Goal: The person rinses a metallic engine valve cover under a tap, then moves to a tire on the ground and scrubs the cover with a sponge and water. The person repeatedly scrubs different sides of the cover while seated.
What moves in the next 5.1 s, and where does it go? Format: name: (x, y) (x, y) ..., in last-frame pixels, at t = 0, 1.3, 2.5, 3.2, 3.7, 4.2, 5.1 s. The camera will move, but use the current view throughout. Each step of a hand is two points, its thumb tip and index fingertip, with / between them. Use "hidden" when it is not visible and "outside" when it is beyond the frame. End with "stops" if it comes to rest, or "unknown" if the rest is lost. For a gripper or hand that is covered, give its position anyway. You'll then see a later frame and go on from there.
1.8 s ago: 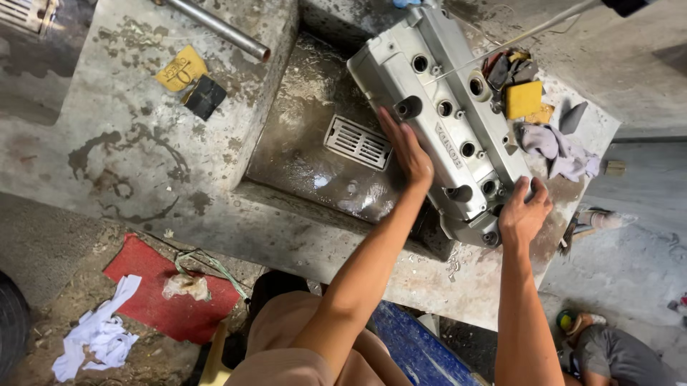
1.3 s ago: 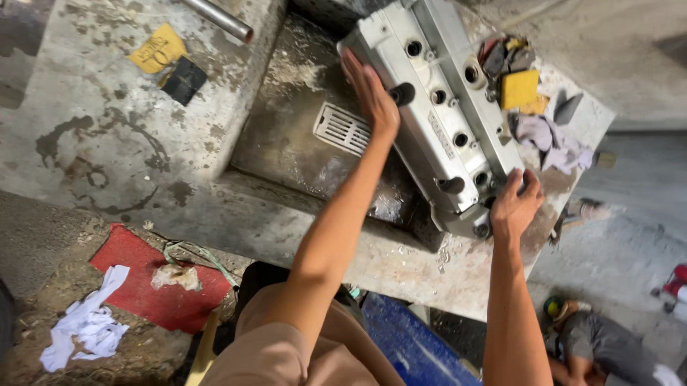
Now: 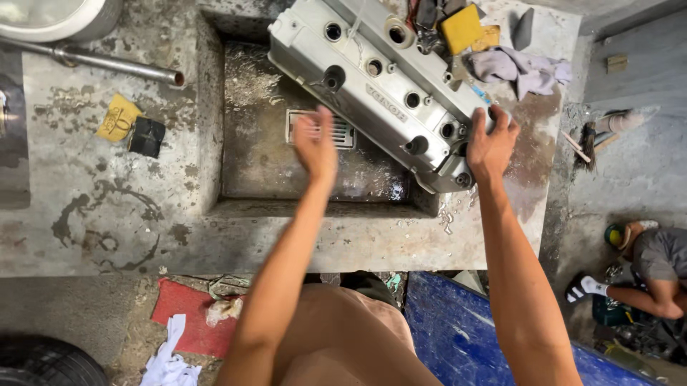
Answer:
silver metal engine valve cover: (384, 84) (407, 92) (398, 96) (396, 96) (388, 92) (406, 83) (414, 88)
left hand: (324, 108)/(321, 119) (311, 8)/(292, 2) (296, 12)/(301, 21) (292, 14)/(292, 25) (282, 22)/(280, 33) (291, 18)/(286, 33) outside
right hand: (480, 112)/(495, 109) (490, 120)/(503, 116) outside (352, 33)/(350, 22) (423, 135)/(436, 105) (494, 115)/(518, 111) (499, 113)/(496, 129)

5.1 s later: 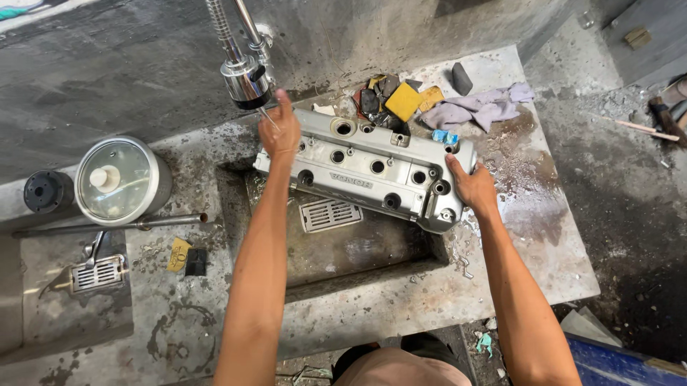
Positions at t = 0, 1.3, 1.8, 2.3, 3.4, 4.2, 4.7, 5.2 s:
silver metal engine valve cover: (365, 166) (363, 162) (358, 165) (333, 197) (254, 271) (240, 265) (236, 251) (234, 236)
left hand: (278, 86)/(288, 124) (317, 193)/(302, 155) (317, 182)/(298, 153) (285, 179)/(259, 173) (190, 273)/(183, 293) (168, 265)/(168, 283) (167, 251)/(160, 277) (170, 246)/(162, 267)
right hand: (449, 158)/(466, 167) (347, 203)/(377, 177) (351, 193)/(382, 167) (316, 170)/(359, 166) (228, 264)/(273, 239) (209, 252)/(257, 235) (208, 231)/(242, 216) (211, 207)/(235, 203)

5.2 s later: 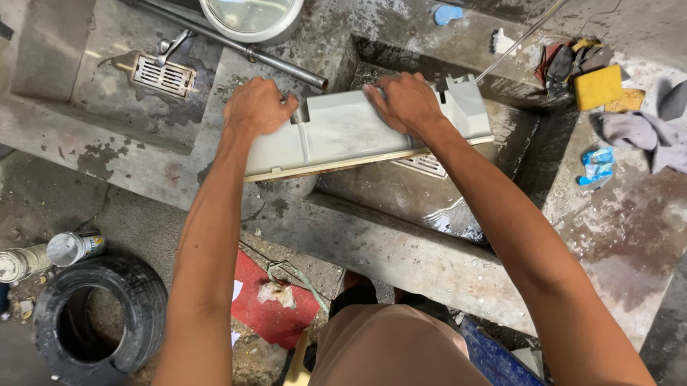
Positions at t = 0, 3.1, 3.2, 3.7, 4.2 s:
left hand: (295, 100)/(274, 116) (295, 99)/(281, 109) (295, 98)/(280, 109) (295, 95)/(279, 107) (295, 84)/(276, 107)

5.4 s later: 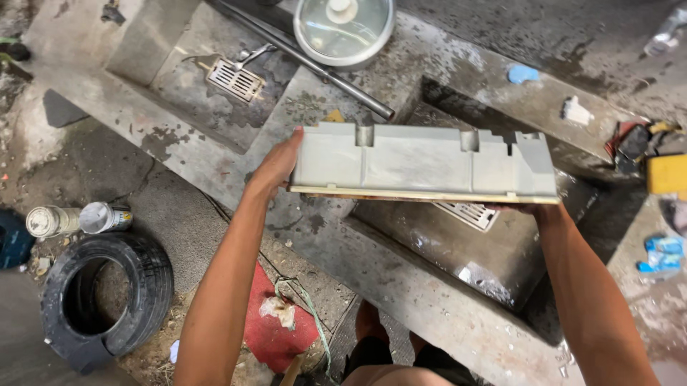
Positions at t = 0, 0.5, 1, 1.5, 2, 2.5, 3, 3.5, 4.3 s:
silver metal engine valve cover: (422, 163) (415, 185) (469, 243) (569, 297) (629, 336) (664, 367) outside outside (608, 336)
left hand: (298, 129)/(303, 144) (301, 140)/(309, 155) (308, 182)/(320, 181) (370, 251)/(381, 230) (438, 317)/(442, 284) (429, 345)/(441, 321) (387, 314)/(412, 289) (399, 297)/(410, 289) (368, 294)/(385, 281)
right hand: (522, 149)/(491, 150) (526, 179)/(504, 175) (675, 237)/(640, 220) outside outside outside outside outside outside

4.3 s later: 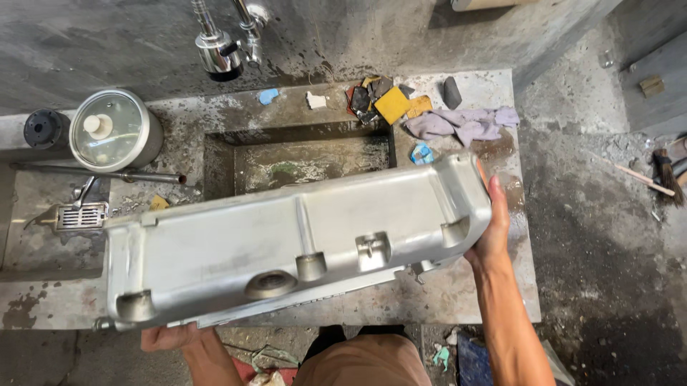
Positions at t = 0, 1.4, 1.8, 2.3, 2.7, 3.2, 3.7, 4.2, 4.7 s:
silver metal engine valve cover: (298, 244) (333, 237) (296, 258) (165, 345) outside outside outside outside outside
left hand: (166, 319)/(165, 302) (159, 311)/(133, 294) (120, 352)/(111, 318) outside outside outside outside outside outside
right hand: (497, 181)/(468, 158) (504, 197)/(460, 164) (469, 195)/(434, 173) (260, 260)/(247, 227) (49, 334)/(56, 321) outside outside outside outside

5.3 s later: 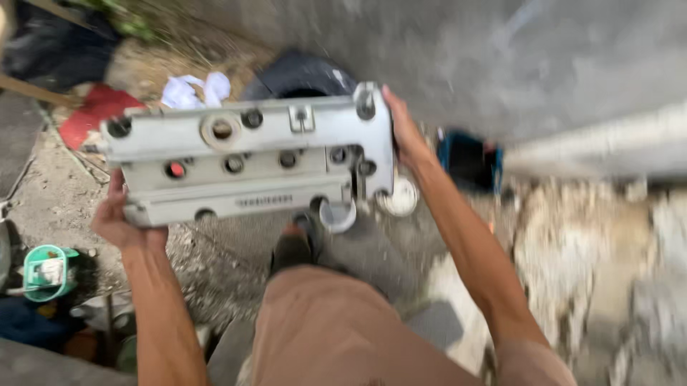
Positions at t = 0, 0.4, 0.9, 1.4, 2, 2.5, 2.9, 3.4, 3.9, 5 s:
silver metal engine valve cover: (252, 159) (234, 150) (281, 158) (319, 171) (316, 169) (309, 167) (313, 158) (311, 159) (308, 154) (300, 157)
left hand: (121, 194)/(121, 159) (132, 207)/(140, 198) (207, 200)/(209, 199) (265, 205)/(270, 211) (264, 204)/(271, 216) (258, 205)/(265, 218) (270, 203)/(279, 218) (271, 206)/(278, 216) (273, 177)/(267, 184) (267, 185)/(266, 195)
right hand: (387, 91)/(365, 106) (307, 75)/(300, 91) (314, 90)/(315, 106) (333, 119)/(340, 129) (333, 118)/(333, 121) (323, 114)/(319, 116) (314, 100)/(309, 102) (317, 102)/(314, 105) (312, 94)/(310, 99) (307, 114)/(311, 89)

